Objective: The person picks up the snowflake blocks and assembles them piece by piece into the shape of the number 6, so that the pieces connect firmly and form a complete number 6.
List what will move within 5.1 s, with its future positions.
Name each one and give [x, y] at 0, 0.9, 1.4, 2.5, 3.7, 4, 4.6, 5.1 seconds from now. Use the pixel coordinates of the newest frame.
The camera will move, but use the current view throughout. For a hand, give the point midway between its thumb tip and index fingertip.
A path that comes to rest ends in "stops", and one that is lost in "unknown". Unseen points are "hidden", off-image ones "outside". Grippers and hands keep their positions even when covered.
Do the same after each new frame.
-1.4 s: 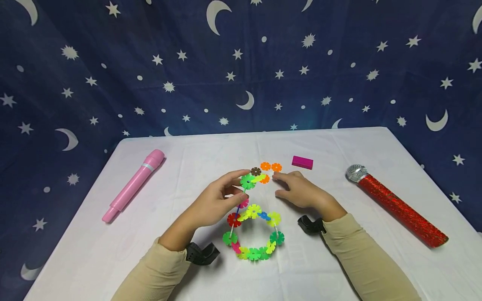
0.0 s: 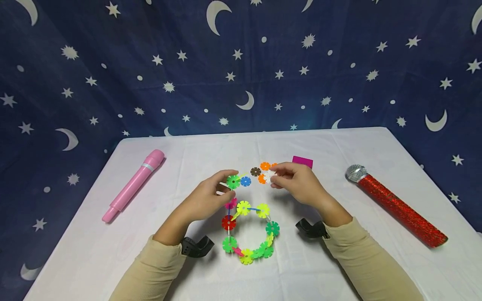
white snowflake block: [268, 176] [264, 178] [263, 178] [254, 173] [253, 174] [252, 175] [249, 176] [255, 181]
orange snowflake block: [262, 179] hidden hidden [263, 179] [275, 191] [274, 181] [268, 173] [268, 176]
left hand: [238, 184] [244, 188] [247, 189] [240, 186] [242, 185] [241, 187] [241, 184] [247, 186]
right hand: [273, 178] [269, 176] [266, 176] [269, 187] [273, 190] [273, 183] [270, 175] [269, 177]

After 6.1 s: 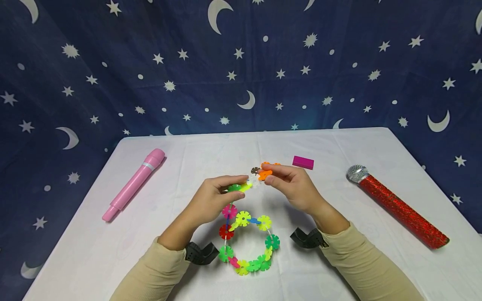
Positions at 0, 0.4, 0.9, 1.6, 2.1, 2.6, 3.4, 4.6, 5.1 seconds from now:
white snowflake block: [253, 181] [253, 181] [247, 176] [246, 178] [246, 179] [244, 181] [242, 182] stops
orange snowflake block: [265, 175] [264, 176] [257, 171] [254, 174] [254, 175] [253, 177] [252, 177] [250, 178] [247, 178]
orange snowflake block: [276, 165] [276, 165] [276, 166] [275, 167] [276, 167] [277, 173] [266, 170] [259, 173] [257, 173]
left hand: [248, 187] [248, 188] [243, 181] [240, 179] [244, 181] stops
right hand: [266, 175] [265, 176] [271, 172] [278, 175] [278, 170] [278, 172] [268, 169] [263, 174] [261, 175]

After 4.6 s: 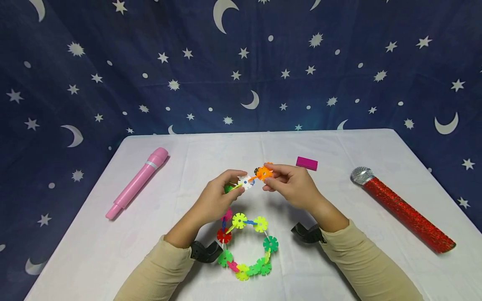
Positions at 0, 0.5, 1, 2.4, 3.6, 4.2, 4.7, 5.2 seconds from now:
white snowflake block: [246, 182] [242, 182] [235, 180] [233, 183] [233, 183] [234, 185] [237, 191] [236, 194]
orange snowflake block: [254, 178] [251, 178] [242, 176] [240, 178] [241, 179] [240, 179] [241, 180] [243, 182]
orange snowflake block: [263, 174] [261, 173] [252, 170] [249, 172] [251, 171] [251, 172] [249, 175] [250, 177]
blue snowflake block: [250, 182] [250, 182] [250, 182] [268, 173] [263, 173] [261, 175] [261, 176] [259, 178]
right hand: [267, 174] [265, 175] [259, 181] [269, 174] [267, 176] [265, 177] stops

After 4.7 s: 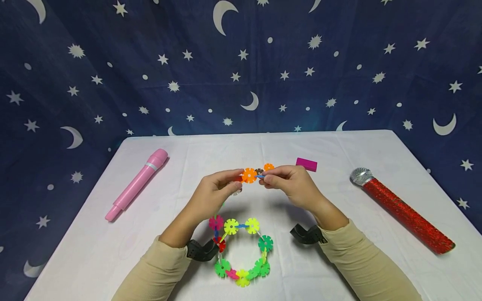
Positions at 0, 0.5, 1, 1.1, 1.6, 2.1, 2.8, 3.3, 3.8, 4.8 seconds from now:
orange snowflake block: [249, 176] [250, 178] [240, 171] [240, 171] [241, 175] [244, 177] [243, 176] [244, 176] [243, 176] [237, 172]
blue snowflake block: [261, 176] [259, 179] [252, 170] [251, 169] [252, 175] [254, 178] [254, 176] [254, 176] [253, 175] [246, 171]
orange snowflake block: [269, 167] [269, 167] [269, 167] [269, 167] [267, 168] [272, 178] [265, 177] [264, 176] [261, 175] [255, 171]
left hand: [244, 179] [246, 182] [238, 174] [237, 174] [239, 176] [240, 179] [240, 178] [241, 179] [239, 177] [234, 174]
right hand: [265, 180] [263, 182] [271, 173] [273, 173] [270, 175] [275, 179] [268, 177] [267, 176] [264, 175] [265, 186]

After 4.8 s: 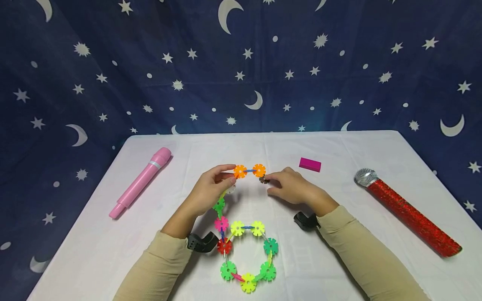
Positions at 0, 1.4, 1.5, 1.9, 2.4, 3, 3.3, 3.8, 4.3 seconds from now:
brown snowflake block: [264, 179] [273, 190] [276, 184] [275, 177] stops
right hand: [269, 186] [275, 194] [276, 187] [279, 178] stops

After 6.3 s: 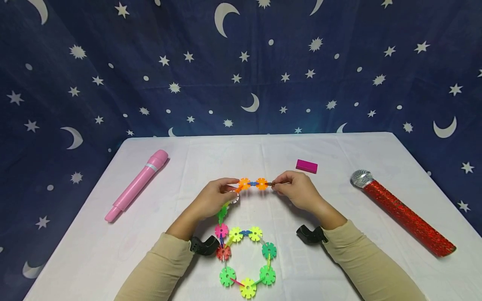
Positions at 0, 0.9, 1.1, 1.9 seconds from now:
multicolored snowflake block assembly: [241, 235] [241, 235] [241, 235] [245, 221]
brown snowflake block: [271, 184] [267, 186] [267, 186] [264, 177]
left hand: [240, 189] [234, 196] [234, 197] [231, 192]
right hand: [276, 188] [266, 211] [260, 231] [265, 221]

